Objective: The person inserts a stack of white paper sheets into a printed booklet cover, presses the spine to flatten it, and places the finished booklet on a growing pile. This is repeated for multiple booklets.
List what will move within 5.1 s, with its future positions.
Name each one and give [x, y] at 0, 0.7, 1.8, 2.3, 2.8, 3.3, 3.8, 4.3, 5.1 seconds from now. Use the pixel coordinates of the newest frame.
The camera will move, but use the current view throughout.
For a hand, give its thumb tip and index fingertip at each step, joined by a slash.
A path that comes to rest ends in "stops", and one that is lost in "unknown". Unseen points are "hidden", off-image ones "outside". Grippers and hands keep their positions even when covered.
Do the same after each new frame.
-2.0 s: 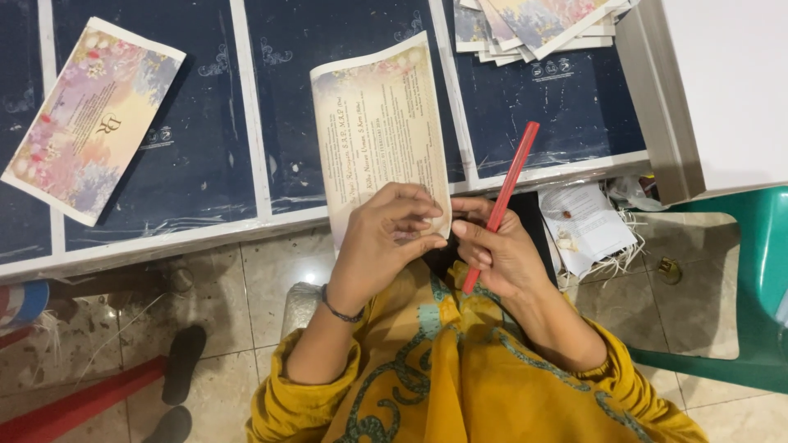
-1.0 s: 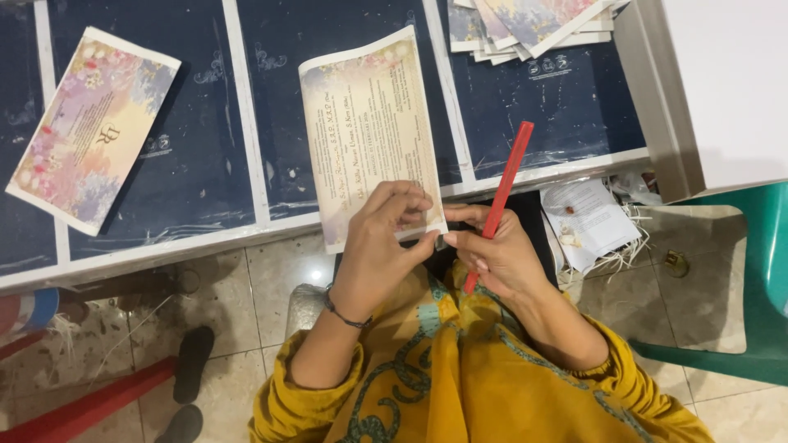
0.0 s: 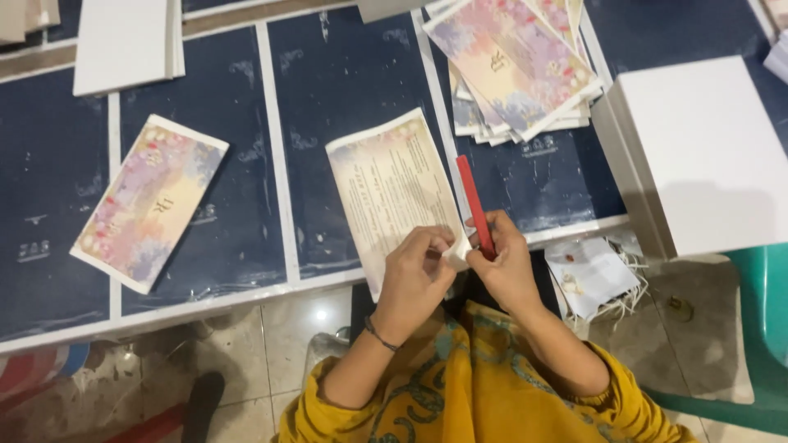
red folding stick: [477, 209] [497, 203] [601, 181] [488, 171] [491, 173] [468, 170] [450, 175] [439, 201] [390, 221]
floral printed booklet cover: [394, 197] [364, 199] [338, 198] [318, 204] [317, 204] [315, 205] [304, 209] [382, 188] [383, 184]
white insert sheet: [712, 158] [712, 158] [509, 153] [411, 177] [413, 176] [413, 185] [401, 187] hidden hidden
left hand: [448, 260]/[448, 254] [276, 307]/[272, 290] [374, 242]/[377, 223] [378, 253]/[372, 238] [376, 251]/[370, 234] [368, 254]/[372, 243] [285, 302]/[259, 268] [410, 237]/[392, 196] [450, 300]/[450, 262]
right hand: [472, 255]/[470, 224] [504, 221]/[514, 202] [564, 202]/[571, 178] [456, 195]/[459, 183] [463, 199]/[470, 186] [463, 209]/[478, 199] [449, 211]/[466, 199] [437, 240]/[439, 192] [414, 236]/[430, 239]

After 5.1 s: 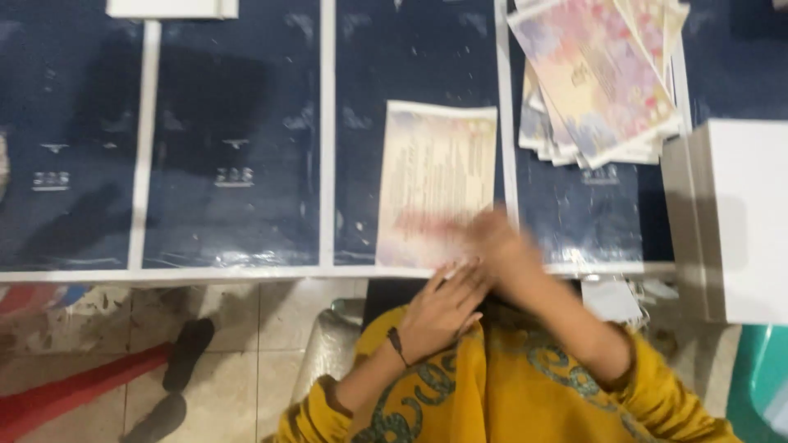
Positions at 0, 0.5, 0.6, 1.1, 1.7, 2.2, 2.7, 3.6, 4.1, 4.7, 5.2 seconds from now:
red folding stick: [441, 226] [396, 164] [387, 239] [437, 231] [648, 118] [636, 163] [563, 184] [564, 65] [757, 134] outside [624, 192]
floral printed booklet cover: [437, 185] [431, 193] [432, 189] [438, 195] [555, 103] [611, 125] stops
floral printed booklet cover: hidden [391, 7] [391, 7] [391, 7] [391, 7] outside [387, 24] [422, 204] [415, 205] [415, 205] [380, 200]
white insert sheet: [751, 221] [751, 221] [751, 221] [751, 221] [751, 221] [751, 221] [751, 221] [751, 221] [751, 221] outside [516, 194]
left hand: [483, 316]/[491, 279] [467, 293]/[495, 277] [465, 297]/[489, 288] [415, 282]/[403, 228] [417, 199]/[409, 171] [359, 78]/[361, 66] [378, 94]/[375, 86] [303, 104]/[305, 103] [294, 116]/[294, 105] [362, 209]/[361, 192] [445, 268]/[437, 237]
right hand: [461, 247]/[481, 255] [406, 161]/[398, 182] [418, 233]/[395, 226] [476, 226]/[476, 211] [598, 167]/[600, 167] [615, 193]/[621, 186] [540, 223]/[544, 207] [548, 127]/[547, 107] [696, 178]/[734, 168] outside [561, 218]/[579, 222]

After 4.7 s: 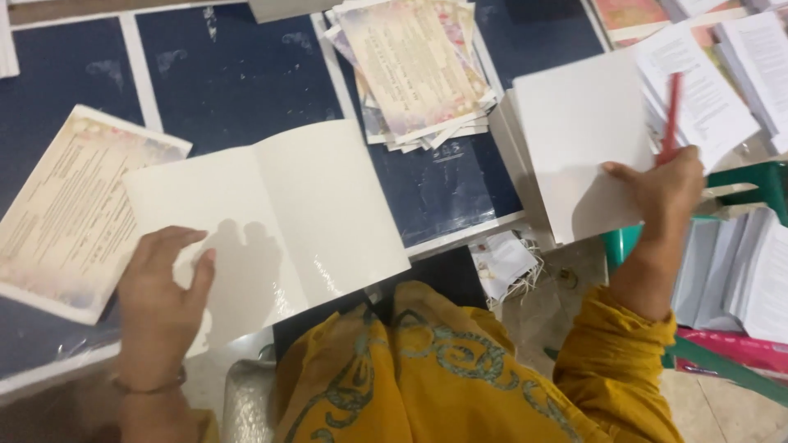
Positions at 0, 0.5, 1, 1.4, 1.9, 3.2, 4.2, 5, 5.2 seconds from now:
red folding stick: [671, 121] [447, 172] [402, 179] [393, 170] [374, 184] [379, 221] [376, 216] [346, 210] [276, 282]
floral printed booklet cover: [271, 228] [237, 239] [225, 239] [218, 242] [223, 243] [334, 204] [329, 202] [328, 207] [325, 211]
white insert sheet: [589, 145] [355, 202] [327, 206] [334, 205] [330, 207] hidden hidden hidden hidden
left hand: [206, 255]/[201, 238] [314, 288]/[302, 260] [302, 289]/[296, 270] [298, 293]/[292, 269] [270, 358]/[272, 339] [353, 257]/[343, 222] [208, 139]/[206, 117] [395, 304]/[401, 276] [386, 301]/[395, 286]
right hand: [603, 164]/[663, 166] [409, 208]/[423, 208] [376, 214]/[391, 205] [383, 216]/[401, 203] [380, 222]/[396, 212] [392, 259]/[385, 221] [390, 260]/[387, 223] [363, 224]/[370, 219] [294, 260]/[283, 243]

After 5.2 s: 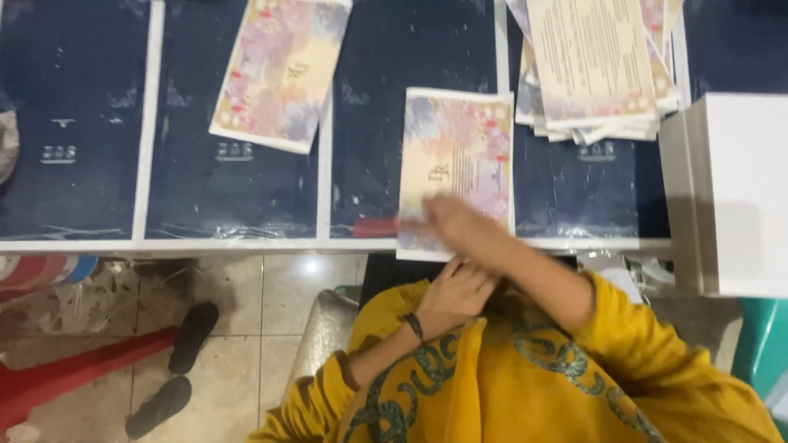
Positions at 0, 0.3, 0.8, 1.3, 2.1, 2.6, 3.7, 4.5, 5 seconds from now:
red folding stick: [396, 226] [415, 125] [506, 154] [700, 70] [540, 182] [537, 182] [538, 182] [562, 198] [533, 211]
floral printed booklet cover: [456, 175] [454, 176] [462, 174] [593, 73] [611, 54] stops
floral printed booklet cover: [281, 71] [281, 71] [281, 71] [281, 71] [281, 71] [281, 71] [316, 48] [459, 129] [454, 155]
left hand: [493, 279]/[506, 267] [467, 283]/[477, 267] [443, 253]/[431, 224] [422, 213]/[418, 195] [428, 205]/[419, 202] [276, 139]/[257, 116] [349, 76]/[344, 53] [390, 169]/[397, 132] [494, 229]/[477, 226]
right hand: [418, 212]/[412, 193] [424, 126]/[421, 131] [505, 181]/[512, 161] [642, 89]/[661, 80] [550, 195]/[565, 176] [550, 197]/[562, 175] [555, 194]/[566, 173] [516, 212]/[515, 205] [495, 216]/[495, 208]

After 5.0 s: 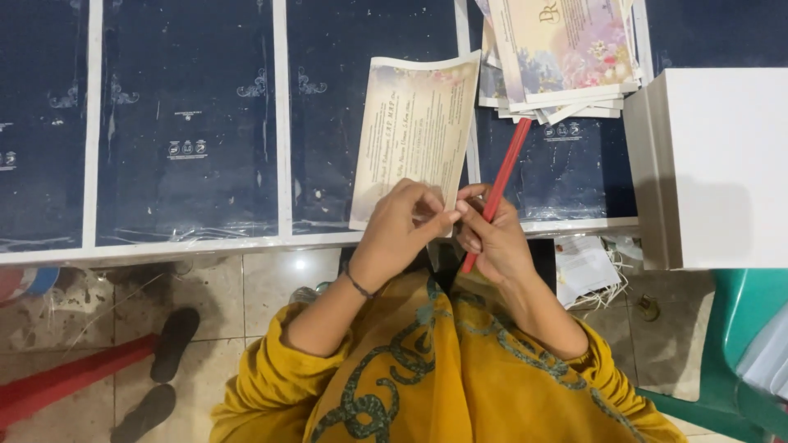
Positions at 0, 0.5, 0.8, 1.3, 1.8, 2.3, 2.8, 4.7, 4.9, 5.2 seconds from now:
red folding stick: [496, 194] [496, 193] [484, 155] [723, 113] outside outside [775, 133] hidden hidden [554, 127]
floral printed booklet cover: [415, 141] [418, 145] [396, 139] [352, 162] [353, 155] [355, 157] [358, 157] [365, 156] [369, 155] [332, 159]
white insert sheet: [729, 167] [729, 167] [729, 167] [729, 167] [727, 160] [730, 162] [735, 160] hidden [573, 157] [432, 151]
left hand: [455, 215]/[439, 212] [440, 218]/[440, 213] [297, 203]/[297, 189] [236, 230]/[225, 221] [269, 202]/[270, 197] [286, 203]/[283, 200] [320, 200]/[317, 196] [332, 206]/[333, 201] [376, 209]/[381, 193] [384, 214]/[378, 195]
right hand: [459, 202]/[459, 193] [455, 214]/[462, 202] [481, 204]/[496, 175] [664, 158]/[707, 159] [750, 159]/outside [783, 165]/outside [713, 174]/[779, 153] unknown

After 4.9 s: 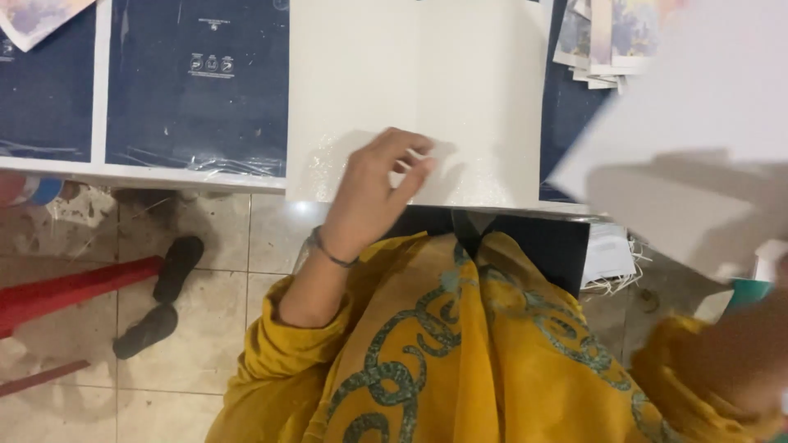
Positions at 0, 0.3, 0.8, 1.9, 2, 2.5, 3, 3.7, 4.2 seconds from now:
red folding stick: hidden [654, 95] [599, 78] [537, 88] [533, 85] [607, 120] [511, 143] outside [519, 41]
floral printed booklet cover: [416, 98] [370, 98] [358, 102] [351, 97] [344, 95] [455, 106] [451, 106] [460, 114] [465, 107]
white insert sheet: [689, 135] [521, 104] [492, 102] [475, 104] [473, 102] hidden hidden hidden hidden
left hand: [429, 164]/[434, 146] [429, 170]/[425, 148] [417, 175]/[417, 157] [357, 233]/[349, 197] [334, 225]/[316, 185] [475, 167]/[475, 122] [480, 182]/[478, 128] [470, 245]/[505, 221] [426, 203]/[421, 161]
right hand: [738, 179]/[667, 170] [569, 120]/[592, 117] [537, 116]/[560, 109] [522, 138]/[549, 116] [519, 140]/[547, 117] [566, 140]/[564, 137] [507, 180]/[520, 144] outside/[434, 5] [550, 49]/[494, 37]

